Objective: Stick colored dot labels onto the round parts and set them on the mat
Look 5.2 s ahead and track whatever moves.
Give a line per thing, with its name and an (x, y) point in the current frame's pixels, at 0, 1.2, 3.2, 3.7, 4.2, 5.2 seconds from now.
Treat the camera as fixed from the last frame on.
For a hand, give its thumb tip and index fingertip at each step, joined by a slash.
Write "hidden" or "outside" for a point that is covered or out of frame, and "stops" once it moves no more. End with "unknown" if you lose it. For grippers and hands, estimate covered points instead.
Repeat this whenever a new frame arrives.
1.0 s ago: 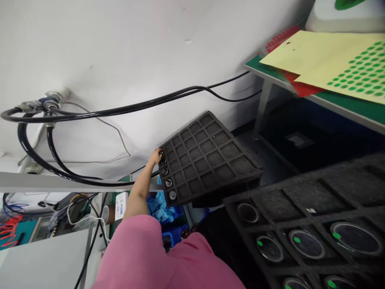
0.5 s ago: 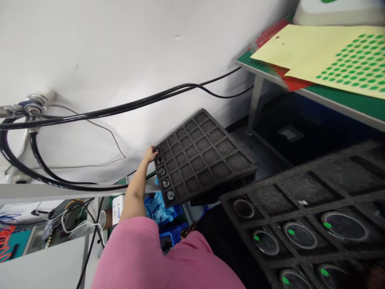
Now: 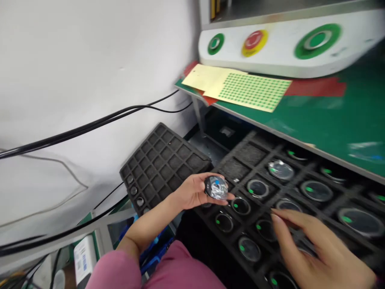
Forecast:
round black watch case: (216, 187) (299, 214) (285, 225) stops
round black watch case: (130, 179) (130, 179) (131, 183) (131, 181) (258, 209) outside
clear film with blue tab: (218, 187) (309, 223) hidden hidden hidden outside
clear film with blue tab: hidden hidden hidden hidden (239, 202) outside
left hand: (205, 186)/(221, 179) (359, 234)/(346, 240) (131, 185)/(131, 180) (133, 181)/(132, 179) (238, 205)/(261, 204) outside
right hand: (276, 219)/(276, 215) (360, 242)/outside unknown

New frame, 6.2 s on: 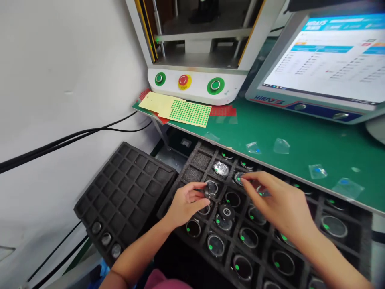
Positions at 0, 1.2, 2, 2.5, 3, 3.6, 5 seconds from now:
round black watch case: (210, 189) (221, 105) (195, 99) (193, 98) (187, 96) (198, 99) (198, 101)
clear sheet of red stickers: (223, 112) (223, 112) (214, 117) (216, 116) (203, 128) hidden (197, 131)
left hand: (210, 203)/(206, 187) (225, 110)/(222, 102) (199, 104)/(196, 98) (197, 103)/(194, 97) (191, 99)/(189, 95) (200, 103)/(200, 97) (201, 103)/(200, 99)
right hand: (244, 180)/(244, 181) (234, 112)/(232, 114) (218, 123)/(228, 114) (224, 117)/(227, 118) (213, 131)/(211, 131) unknown

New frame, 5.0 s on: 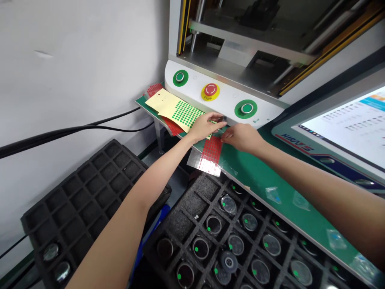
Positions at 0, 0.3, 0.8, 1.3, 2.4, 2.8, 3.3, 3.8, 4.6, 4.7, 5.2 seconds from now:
round black watch case: (220, 120) (221, 119) (226, 111) (259, 257) outside outside outside outside outside outside outside
clear sheet of red stickers: (209, 153) (216, 146) stops
left hand: (226, 124)/(223, 118) (226, 124)/(223, 118) (233, 119)/(228, 111) outside/(286, 247) outside outside outside outside outside outside outside
right hand: (222, 140)/(220, 140) (223, 140)/(221, 143) (202, 179)/(200, 181) (298, 287)/outside outside unknown

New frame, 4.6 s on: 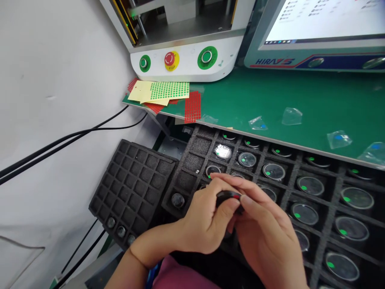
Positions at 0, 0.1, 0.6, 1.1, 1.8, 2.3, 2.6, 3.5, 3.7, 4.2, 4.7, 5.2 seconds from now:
round black watch case: hidden hidden hidden hidden (234, 197) (234, 193) (224, 190) (185, 112) (191, 105) stops
round black watch case: (230, 200) (232, 200) (249, 212) (263, 193) (253, 130) (250, 108) stops
clear sheet of red stickers: (192, 107) (192, 107) (192, 107) (192, 107) (192, 107) (192, 107) (192, 107) (193, 107) (199, 115) (200, 115) (200, 117) (192, 106)
left hand: (238, 204)/(240, 204) (242, 207)/(245, 205) (260, 220)/(259, 205) (270, 189)/(266, 188) (251, 105)/(251, 106) (230, 175)/(232, 169) (223, 206)/(222, 182) (188, 119)/(184, 108) (196, 111)/(191, 101) (198, 109)/(190, 102) (198, 109)/(191, 104) (195, 123)/(191, 98)
right hand: (239, 192)/(225, 180) (240, 193)/(228, 183) (254, 198)/(241, 196) (299, 190)/(273, 176) (247, 201)/(248, 194) (233, 193)/(243, 178) (222, 192)/(228, 170) (199, 95)/(199, 95) (196, 95)/(196, 94) (197, 95)/(198, 96) (198, 96)/(199, 96) (191, 87)/(198, 93)

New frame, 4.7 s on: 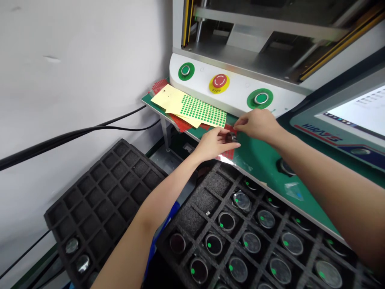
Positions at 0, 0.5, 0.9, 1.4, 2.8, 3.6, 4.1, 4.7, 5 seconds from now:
round black watch case: (230, 138) (267, 159) outside outside outside outside outside outside outside
clear sheet of red stickers: (227, 150) (229, 138) stops
small red sticker: hidden (291, 138) hidden hidden outside hidden hidden hidden hidden
left hand: (241, 148)/(230, 136) (273, 186)/(269, 147) outside outside outside outside outside outside outside
right hand: (235, 128)/(235, 128) (284, 138)/(283, 146) unknown

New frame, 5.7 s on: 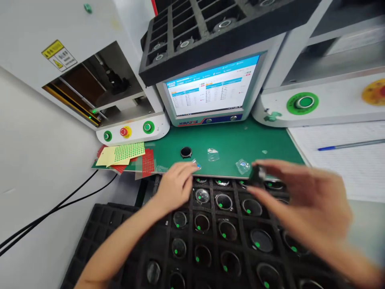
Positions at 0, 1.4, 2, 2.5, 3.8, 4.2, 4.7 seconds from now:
round black watch case: (257, 177) (233, 134) (239, 132) (241, 131) (246, 135) (244, 137) (242, 128)
round black watch case: (186, 152) (182, 142) (183, 142) (183, 141) (189, 143) (189, 144) (185, 138)
left hand: (192, 180)/(201, 171) (189, 144)/(184, 138) (187, 145)/(183, 139) (187, 145)/(183, 140) (192, 147)/(188, 140) (193, 147)/(189, 141) (190, 140)/(186, 135)
right hand: (249, 188)/(275, 173) (227, 138)/(232, 128) (230, 133)/(234, 129) (231, 134)/(234, 129) (239, 140)/(242, 132) (238, 143)/(244, 134) (237, 132)/(239, 124)

